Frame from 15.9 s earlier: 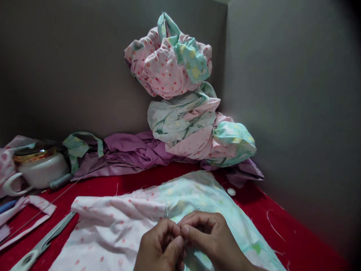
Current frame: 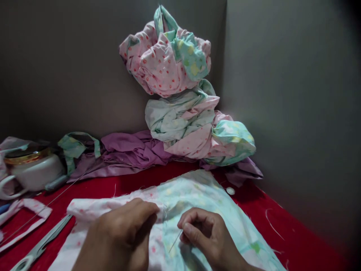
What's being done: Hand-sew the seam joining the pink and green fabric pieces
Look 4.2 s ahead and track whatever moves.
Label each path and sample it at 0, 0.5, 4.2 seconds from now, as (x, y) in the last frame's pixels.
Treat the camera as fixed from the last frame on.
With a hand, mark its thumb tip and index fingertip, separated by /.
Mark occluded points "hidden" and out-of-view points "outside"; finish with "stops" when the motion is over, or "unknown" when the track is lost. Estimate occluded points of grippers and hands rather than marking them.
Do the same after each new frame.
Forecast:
sewing needle: (175, 241) (178, 236) (118, 180)
thin white sewing thread: (180, 228) (179, 233) (164, 186)
right hand: (183, 223)/(182, 231) (179, 237)/(181, 243) (205, 180)/(203, 186)

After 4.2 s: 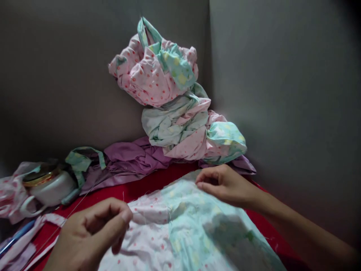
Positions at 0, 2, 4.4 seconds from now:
thin white sewing thread: (164, 196) (154, 174) (156, 174)
left hand: (125, 205)/(120, 221) (66, 197)/(53, 207) (131, 150)/(130, 146)
right hand: (199, 185)/(198, 190) (235, 155)/(240, 162) (193, 218)/(186, 212)

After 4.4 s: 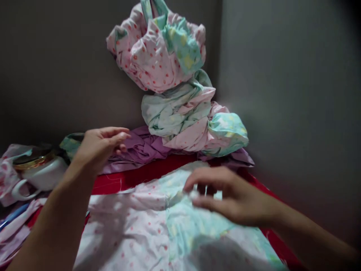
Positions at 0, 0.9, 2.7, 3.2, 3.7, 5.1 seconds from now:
thin white sewing thread: (155, 162) (155, 133) (189, 143) (179, 165) (151, 143) (166, 162)
right hand: (194, 204)/(186, 199) (232, 113)/(236, 117) (194, 142)/(198, 143) (179, 153)/(182, 158) (195, 140)/(199, 143) (177, 158)/(188, 170)

